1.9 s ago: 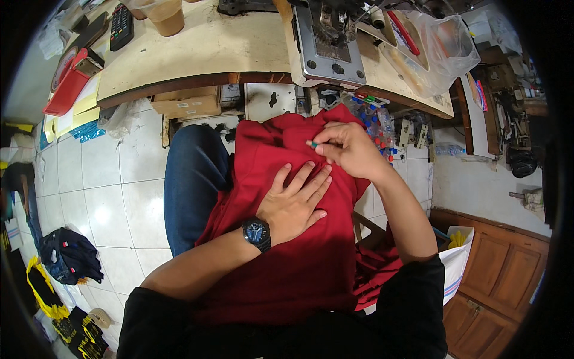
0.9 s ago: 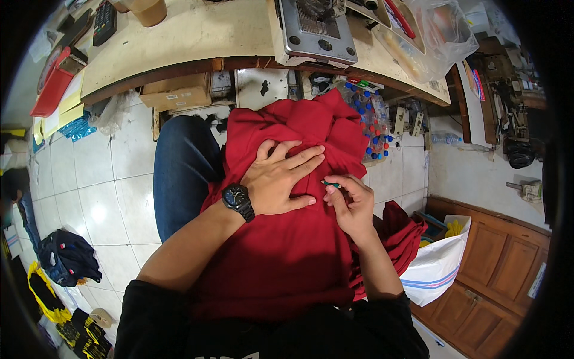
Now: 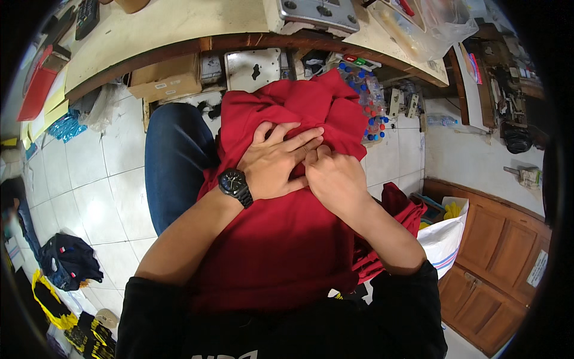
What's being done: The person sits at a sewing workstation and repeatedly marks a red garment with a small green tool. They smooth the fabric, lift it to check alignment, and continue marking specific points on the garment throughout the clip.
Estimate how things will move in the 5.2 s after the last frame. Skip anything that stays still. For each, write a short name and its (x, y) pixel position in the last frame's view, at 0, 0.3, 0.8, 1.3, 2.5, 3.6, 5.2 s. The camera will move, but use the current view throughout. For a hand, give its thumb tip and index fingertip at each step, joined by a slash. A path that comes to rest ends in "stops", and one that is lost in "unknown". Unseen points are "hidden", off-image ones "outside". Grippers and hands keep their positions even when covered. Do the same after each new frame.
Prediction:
small green marking pencil: (333, 158) (334, 156) (322, 134) hidden (411, 251) (334, 195) hidden
red polo shirt: (280, 220) (278, 218) (282, 214) (278, 214) (307, 212) hidden hidden
red polo shirt: hidden hidden hidden hidden (386, 232) (278, 209) (287, 220)
left hand: (300, 182)/(316, 145) (310, 186)/(316, 139) (309, 182)/(313, 137) (306, 178)/(309, 139) (309, 170)/(319, 131) (301, 193)/(294, 151) (291, 209)/(304, 192)
right hand: (317, 170)/(320, 160) (330, 156)/(330, 149) (329, 140)/(326, 130) (318, 130)/(327, 135) (410, 242)/(413, 250) (302, 210)/(340, 186) (392, 199)/(375, 199)

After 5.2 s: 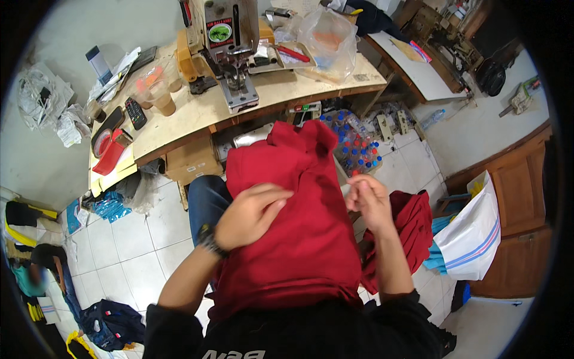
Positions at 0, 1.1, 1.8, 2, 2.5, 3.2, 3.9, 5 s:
small green marking pencil: hidden hidden hidden hidden (306, 175) (303, 177) (304, 176) (301, 151)
red polo shirt: (294, 229) (286, 201) (289, 214) (286, 215) (286, 216) (286, 214) (285, 212) (288, 204)
left hand: (280, 203)/(287, 192) (306, 231)/(305, 200) (299, 192)/(299, 168) (298, 192)/(295, 163) (300, 191)/(297, 160) unknown
right hand: (362, 182)/(350, 188) (299, 155)/(301, 150) (301, 153)/(303, 147) (306, 160)/(301, 152) (307, 177)/(304, 171) (308, 181)/(304, 175) (305, 177)/(305, 173) (297, 151)/(301, 152)

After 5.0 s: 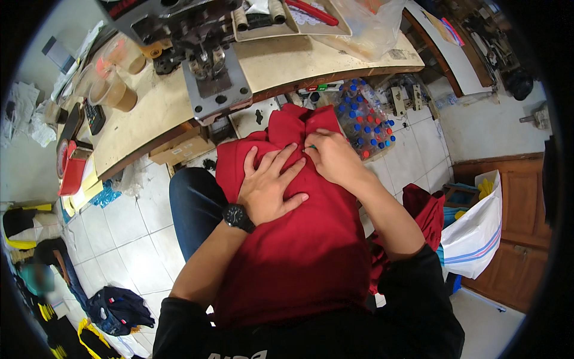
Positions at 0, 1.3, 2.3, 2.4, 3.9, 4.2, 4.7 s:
red polo shirt: (294, 233) (318, 220) (318, 220) (318, 220) hidden hidden hidden
red polo shirt: hidden (410, 242) (493, 256) (501, 250) (293, 224) (298, 231) (293, 212)
left hand: (302, 197)/(300, 163) (317, 219)/(321, 181) (411, 260)/(427, 238) (405, 249)/(418, 226) (294, 181)/(289, 165) (315, 168)/(310, 141) (304, 264)/(307, 229)
right hand: (306, 148)/(310, 147) (421, 256)/(424, 259) unknown

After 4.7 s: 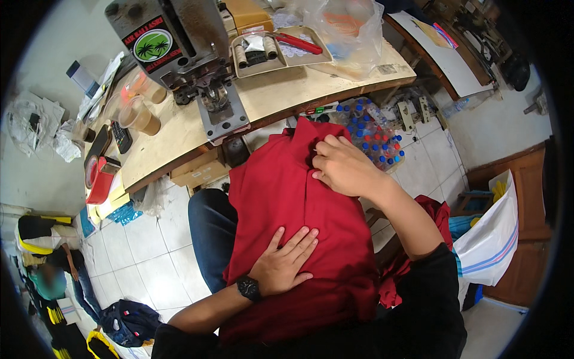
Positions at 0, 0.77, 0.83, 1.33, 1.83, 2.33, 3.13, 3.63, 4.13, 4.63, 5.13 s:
small green marking pencil: hidden hidden hidden (327, 193) (321, 200) (319, 189) (316, 173) (322, 174) (328, 175) (406, 204) hidden
red polo shirt: (300, 224) (310, 247) (310, 248) (310, 248) (311, 251) (313, 253) (309, 249) (311, 248) (309, 248) (292, 236) (292, 243)
left hand: (312, 275)/(315, 241) (315, 219)/(312, 188) (316, 218)/(311, 186) (315, 218)/(311, 178) (315, 217)/(311, 177) (314, 217)/(311, 180) (315, 217)/(309, 180) (316, 217)/(309, 181) (316, 214)/(310, 185) (353, 248)/(349, 229) (317, 213)/(324, 184)
right hand: (317, 178)/(321, 170) (316, 176)/(320, 161) (317, 170)/(321, 153) (324, 197)/(321, 189) (324, 205)/(320, 199) (319, 205)/(320, 196) (322, 178)/(318, 170) (319, 177)/(317, 171) (332, 173)/(334, 175) (409, 206)/(409, 203) (465, 260)/(459, 267)

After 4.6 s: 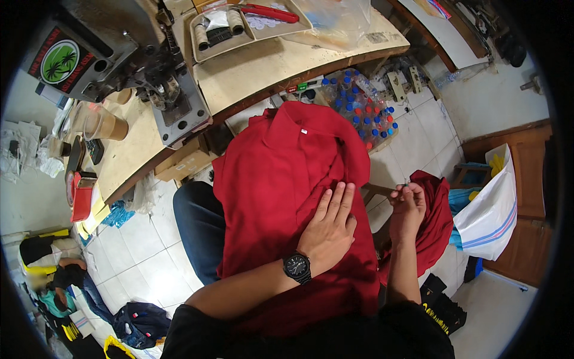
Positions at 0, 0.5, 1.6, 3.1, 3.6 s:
small green marking pencil: (405, 185) hidden hidden hidden (348, 204)
red polo shirt: hidden (426, 238) (482, 108) (299, 219) (298, 226)
left hand: (351, 235)/(345, 216) (309, 203)/(314, 171) (206, 116)/outside (290, 251)/(292, 232) (302, 176)/(302, 164)
right hand: (409, 186)/(408, 183) (467, 240)/(460, 247) unknown

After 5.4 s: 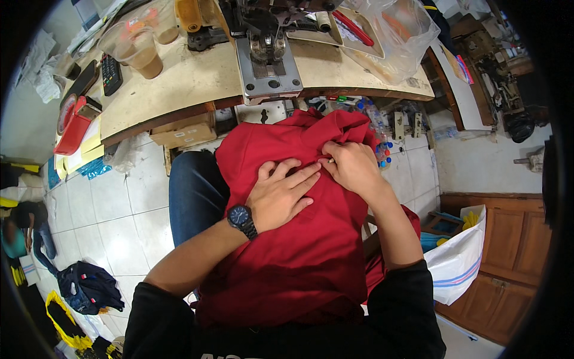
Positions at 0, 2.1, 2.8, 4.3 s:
red polo shirt: (291, 233) (291, 239) (292, 231) (290, 211)
left hand: (309, 201)/(314, 175) (310, 202)/(317, 175) (309, 201)/(317, 167) (345, 256)/(349, 243)
right hand: (325, 161)/(329, 155) (323, 199)/(322, 192) (332, 169)/(329, 159) (396, 218)/(389, 216)

